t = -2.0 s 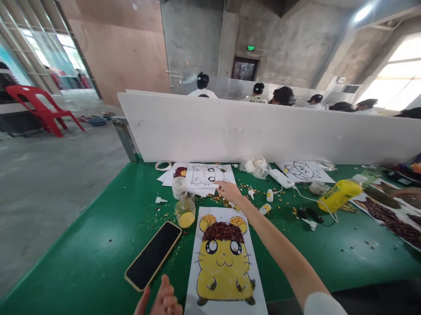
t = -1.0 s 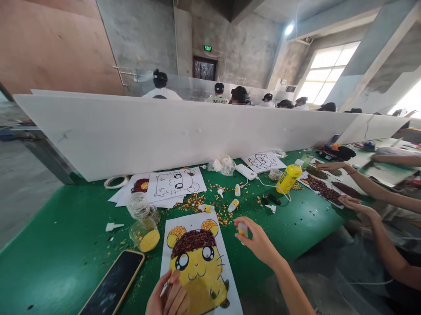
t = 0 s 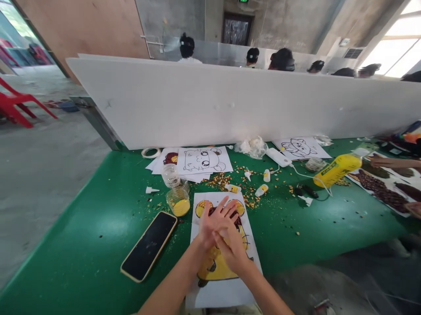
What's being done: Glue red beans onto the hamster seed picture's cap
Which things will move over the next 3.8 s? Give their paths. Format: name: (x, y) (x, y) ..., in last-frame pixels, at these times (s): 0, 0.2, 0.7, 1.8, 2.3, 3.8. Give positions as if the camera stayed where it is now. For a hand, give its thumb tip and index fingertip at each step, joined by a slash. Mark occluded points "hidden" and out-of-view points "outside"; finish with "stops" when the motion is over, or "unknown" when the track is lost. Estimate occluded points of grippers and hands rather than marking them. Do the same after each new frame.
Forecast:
small white glue bottle with yellow label: (277, 228) (277, 232) (267, 222) (255, 228) stops
left hand: (211, 199)/(230, 195) (208, 198)/(229, 192) (204, 197)/(237, 182) (202, 202)/(225, 181) (202, 205)/(226, 182) (211, 209)/(224, 198)

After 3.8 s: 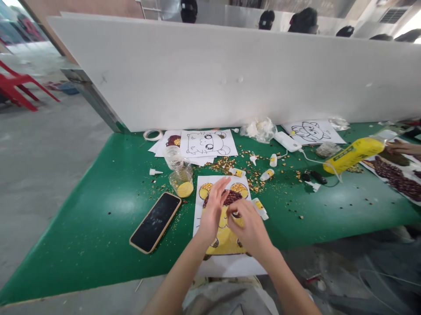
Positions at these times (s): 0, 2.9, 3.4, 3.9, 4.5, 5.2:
small white glue bottle with yellow label: (261, 209) hidden (252, 209) (254, 212) (249, 222) (256, 227)
left hand: (212, 190)/(226, 179) (217, 198)/(234, 191) (211, 200)/(232, 189) (209, 202)/(231, 192) (239, 232)/(244, 223) (244, 243)/(244, 236)
right hand: (233, 211)/(231, 211) (233, 232)/(231, 230) (262, 205)/(259, 203) (264, 208)/(260, 206) (256, 213)/(253, 214) (255, 212)/(255, 220)

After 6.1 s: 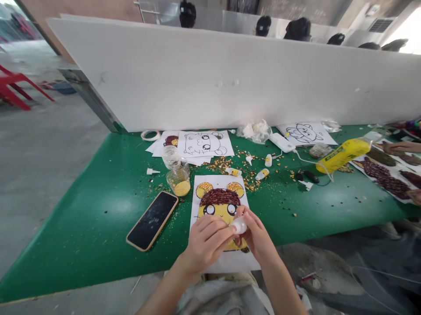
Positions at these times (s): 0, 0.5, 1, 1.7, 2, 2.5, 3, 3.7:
small white glue bottle with yellow label: (239, 225) (240, 229) (240, 228) (242, 225) (243, 227) (244, 227) (263, 218) (259, 218)
left hand: (232, 236)/(237, 231) (230, 240)/(236, 234) (228, 238)/(225, 233) (234, 241)/(233, 236) (233, 242)/(234, 238) (230, 244)/(235, 239) (226, 251)/(238, 242) (230, 253)/(239, 246)
right hand: (243, 211)/(241, 218) (243, 213)/(239, 222) (243, 214)/(238, 222) (240, 215)/(244, 219) (241, 217)/(244, 221) (242, 213)/(244, 219) (263, 200)/(260, 209) (257, 199)/(252, 209)

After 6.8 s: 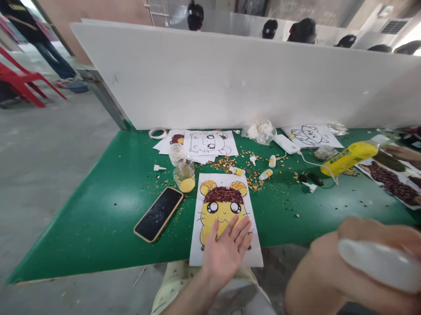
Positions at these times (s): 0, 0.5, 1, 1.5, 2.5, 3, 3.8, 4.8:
small white glue bottle with yellow label: (385, 264) (228, 254) (220, 248) (227, 240) (263, 215) (273, 206) stops
left hand: (220, 220)/(239, 218) (212, 219)/(231, 214) (206, 210)/(225, 206) (207, 209)/(226, 205) (199, 209)/(220, 200) (188, 213)/(205, 201) (196, 215)/(210, 206) (184, 196)/(183, 195)
right hand: (241, 242)/(237, 225) (228, 262)/(230, 259) (211, 248)/(214, 236) (215, 237)/(215, 227) (258, 210)/(258, 207) (265, 203)/(271, 199) (263, 197)/(264, 196) (265, 198)/(276, 187)

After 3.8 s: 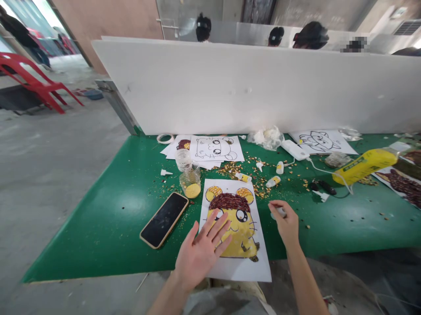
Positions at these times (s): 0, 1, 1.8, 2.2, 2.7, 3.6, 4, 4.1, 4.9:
left hand: (201, 222)/(216, 214) (190, 202)/(189, 201) (199, 203)/(202, 202) (200, 202)/(204, 198) (203, 204)/(204, 200) (194, 208)/(207, 194) (196, 213)/(210, 198) (196, 213)/(210, 198) (218, 248)/(213, 201)
right hand: (271, 205)/(271, 204) (273, 206)/(285, 195) (276, 201)/(280, 199) (276, 204)/(286, 202) (270, 206)/(279, 197) (252, 215)/(250, 213) (222, 210)/(220, 213) (222, 210)/(220, 214) (240, 207)/(237, 206)

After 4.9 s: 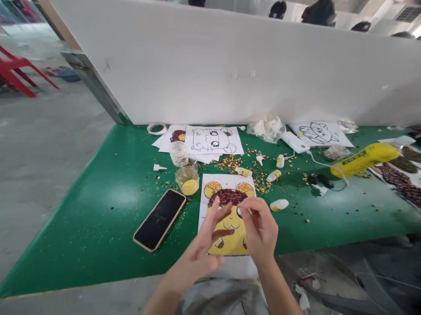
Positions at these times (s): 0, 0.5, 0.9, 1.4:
left hand: (224, 259)/(216, 203) (193, 232)/(191, 206) (200, 243)/(200, 211) (226, 277)/(219, 223)
right hand: (246, 209)/(243, 209) (223, 215)/(219, 215) (217, 216)/(215, 220) (231, 229)/(227, 232)

